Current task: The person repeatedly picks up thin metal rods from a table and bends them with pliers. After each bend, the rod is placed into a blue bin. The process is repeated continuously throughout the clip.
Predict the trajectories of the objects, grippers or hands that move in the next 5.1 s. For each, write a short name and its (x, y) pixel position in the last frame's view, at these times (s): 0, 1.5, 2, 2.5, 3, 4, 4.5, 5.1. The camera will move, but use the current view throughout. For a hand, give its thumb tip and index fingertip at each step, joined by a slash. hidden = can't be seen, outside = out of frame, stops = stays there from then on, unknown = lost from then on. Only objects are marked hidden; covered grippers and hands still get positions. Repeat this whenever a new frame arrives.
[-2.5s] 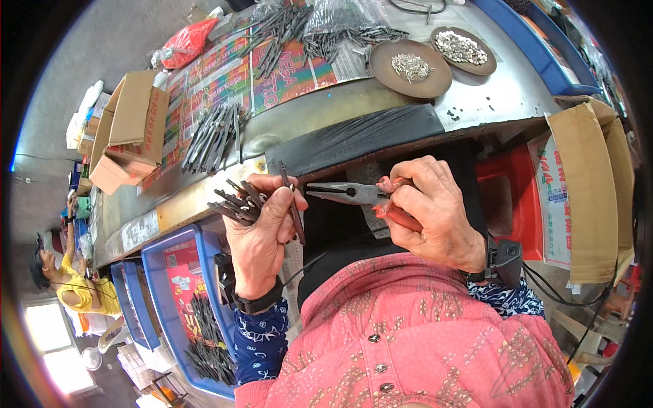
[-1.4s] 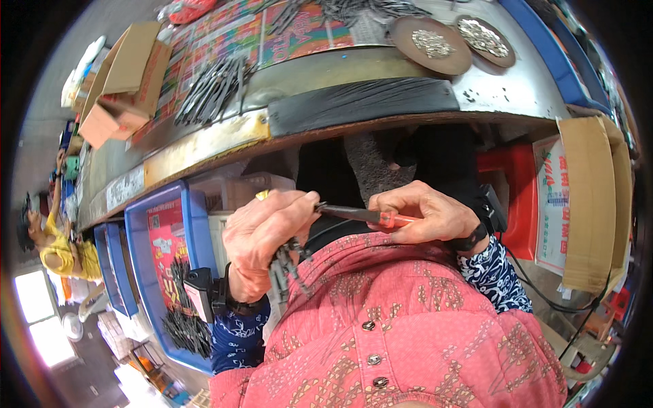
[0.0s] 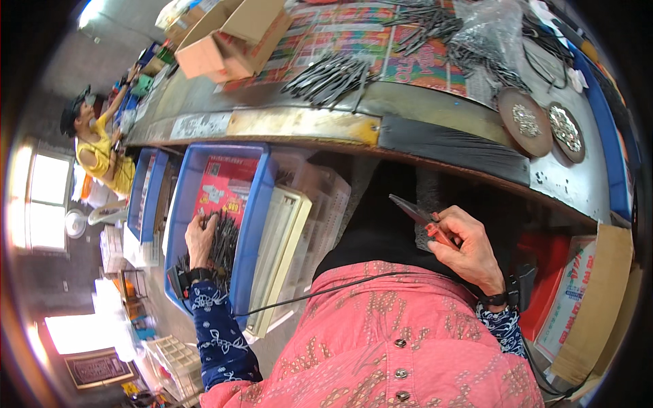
red-handled needle-nose pliers: (426, 221) (439, 215) (456, 202) (447, 219) (446, 227) (446, 224) (436, 220) (432, 220)
thin dark metal rod: hidden hidden (392, 127) (393, 204) (387, 217) (367, 155) hidden hidden
left hand: (215, 216)/(205, 218) (363, 81)/(354, 78) (392, 128)/(395, 114) (389, 180)/(396, 182) (386, 193)/(390, 196) (379, 156)/(374, 145) (352, 85)/(346, 77) (366, 83)/(355, 76)
right hand: (434, 246)/(438, 236) (444, 237)/(456, 233) (459, 227)/(467, 219) (461, 240)/(471, 232) (463, 245)/(473, 240) (449, 254)/(457, 243) (444, 242)/(448, 232) (442, 241)/(444, 232)

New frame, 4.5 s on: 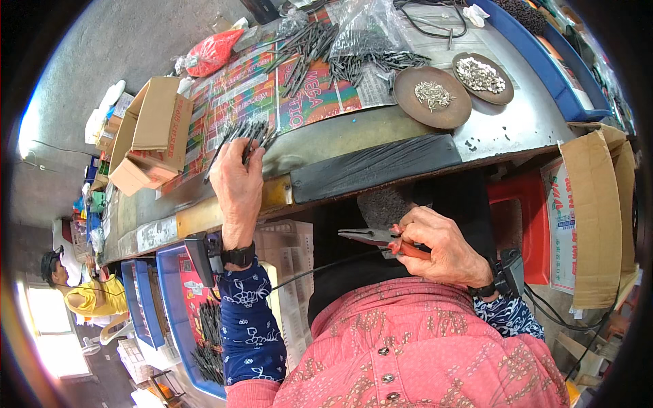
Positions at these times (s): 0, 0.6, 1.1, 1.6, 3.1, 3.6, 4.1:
red-handled needle-nose pliers: (386, 239) (382, 240) (390, 222) (380, 241) stops
thin dark metal rod: hidden (267, 137) (261, 173) (315, 257) hidden hidden hidden
small bunch of thin dark metal rods: hidden hidden hidden hidden (251, 154) (266, 150) (265, 146)
left hand: (259, 150)/(250, 144) (271, 140)/(259, 138) (277, 165)/(276, 159) (302, 243)/(308, 237) (263, 152)/(255, 150) (266, 153)/(266, 141) (266, 147)/(261, 139)
right hand: (403, 254)/(402, 244) (401, 254)/(398, 246) (403, 237)/(408, 231) (408, 251)/(409, 241) (402, 255)/(400, 246) stops

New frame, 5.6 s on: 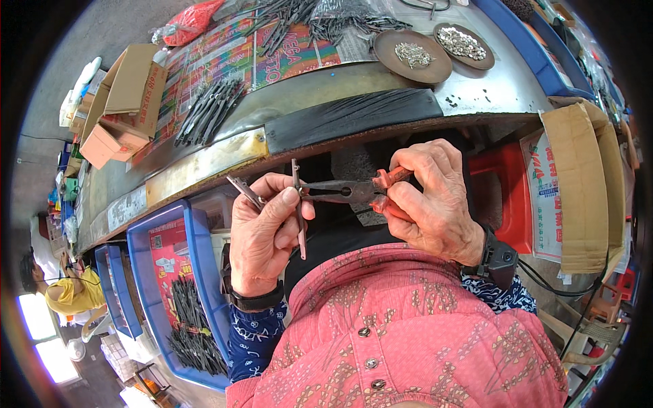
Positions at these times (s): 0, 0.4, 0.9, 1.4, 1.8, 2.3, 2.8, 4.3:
red-handled needle-nose pliers: (364, 192) (366, 210) (374, 189) (373, 183) (369, 184) (371, 182) (369, 178) (368, 195)
small bunch of thin dark metal rods: (252, 198) (266, 221) (289, 200) (201, 124) (216, 110) (228, 114) (226, 176) (280, 187)
left hand: (288, 188)/(294, 185) (308, 201)/(301, 197) (283, 185)/(297, 144) (211, 113)/(206, 109) (216, 116)/(211, 104) (226, 119)/(224, 101) (271, 159)/(274, 153) (274, 180)/(286, 152)
right hand: (390, 205)/(393, 194) (385, 223)/(382, 215) (390, 217)/(394, 202) (386, 208)/(397, 199) (382, 208)/(396, 200) (384, 206)/(387, 196) (389, 196)/(394, 183) (391, 221)/(392, 205)

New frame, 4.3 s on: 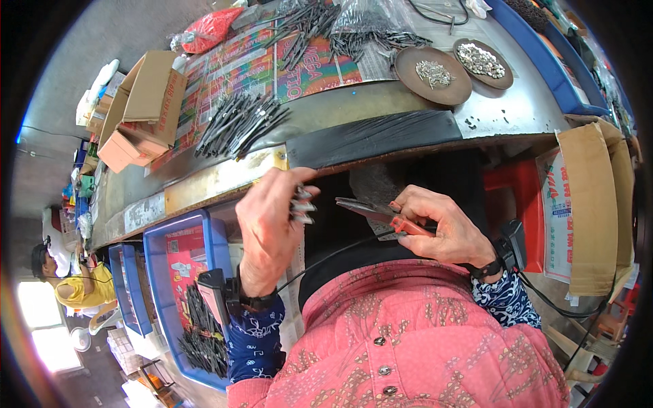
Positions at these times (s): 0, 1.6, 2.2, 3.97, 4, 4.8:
small bunch of thin dark metal rods: (300, 205) (256, 131) (272, 208) (232, 169) (227, 164) (263, 123)
left hand: (294, 198)/(308, 172) (263, 126)/(256, 115) (310, 190)/(322, 186) (258, 141)/(266, 153) (251, 134)/(261, 149) (260, 129)/(261, 111)
right hand: (407, 241)/(408, 226) (403, 232)/(403, 224) stops

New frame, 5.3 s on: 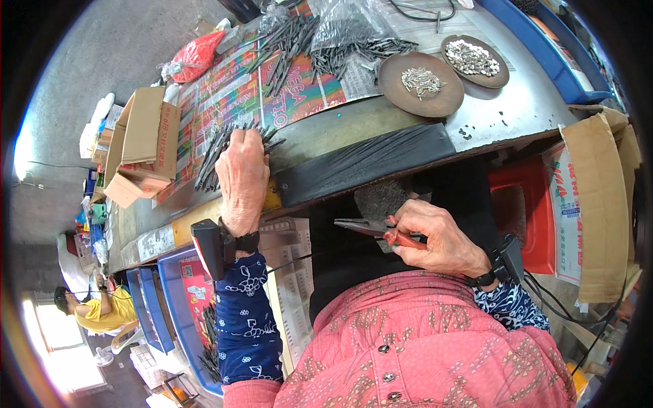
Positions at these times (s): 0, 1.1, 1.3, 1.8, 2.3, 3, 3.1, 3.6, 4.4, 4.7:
red-handled needle-nose pliers: (381, 230) (373, 243) (374, 244) (382, 260) (380, 236) (377, 229) (377, 228) (377, 228) (379, 230) (383, 219)
small bunch of thin dark metal rods: (264, 149) (263, 258) (264, 258) (303, 300) (261, 209) (249, 154) (251, 154) (253, 153) (258, 152) (255, 212)
thin dark metal rod: hidden (314, 261) (314, 261) (329, 253) hidden hidden hidden hidden hidden hidden
left hand: (261, 153)/(255, 144) (296, 245)/(302, 239) (298, 246)/(304, 241) (328, 255)/(325, 251) (262, 202)/(262, 193) (247, 158)/(242, 144) (249, 160)/(242, 146) (252, 160)/(244, 142) (252, 159)/(247, 143) (294, 194)/(292, 187)
right hand: (401, 247)/(403, 239) (401, 252)/(404, 243) (403, 254)/(406, 246) (400, 283)/(403, 275) (398, 257)/(404, 244) (396, 246)/(403, 237) (395, 247)/(404, 238) (397, 247)/(404, 238) (398, 250)/(404, 239) (400, 236)/(406, 226)

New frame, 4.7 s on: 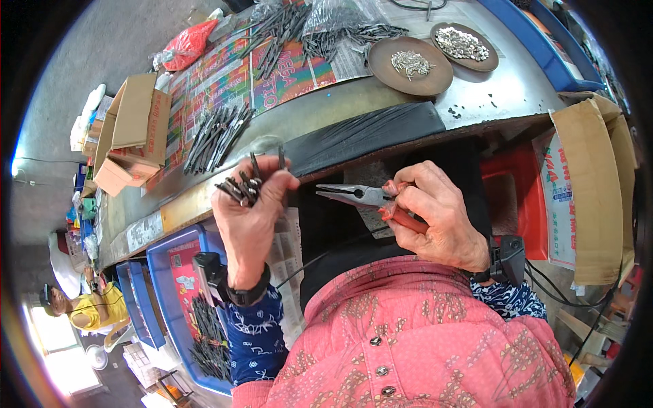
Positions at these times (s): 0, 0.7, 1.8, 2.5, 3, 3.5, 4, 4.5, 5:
red-handled needle-nose pliers: (373, 197) (367, 222) (372, 211) (368, 208) (367, 208) (367, 211) (372, 197) (360, 224) (365, 237)
small bunch of thin dark metal rods: (243, 190) (249, 233) (235, 203) (229, 136) (248, 138) (249, 137) (231, 193) (244, 238) (269, 263)
thin dark metal rod: (283, 173) (302, 243) (247, 178) hidden hidden hidden hidden hidden hidden
thin dark metal rod: hidden hidden hidden hidden hidden hidden (275, 189) (296, 245) (306, 242)
left hand: (283, 171)/(281, 165) (287, 225)/(294, 220) (265, 182)/(267, 177) (234, 135)/(227, 127) (240, 147)/(240, 127) (245, 147)/(240, 131) (272, 178)/(270, 170) (280, 229)/(287, 222) (308, 239)/(298, 235)
right hand: (391, 215)/(397, 204) (393, 232)/(394, 222) (391, 236)/(399, 222) (388, 227)/(392, 215) (387, 226)/(389, 217) (388, 229)/(388, 221) (391, 214)/(395, 205) (389, 234)/(391, 224) (383, 255)/(385, 245)

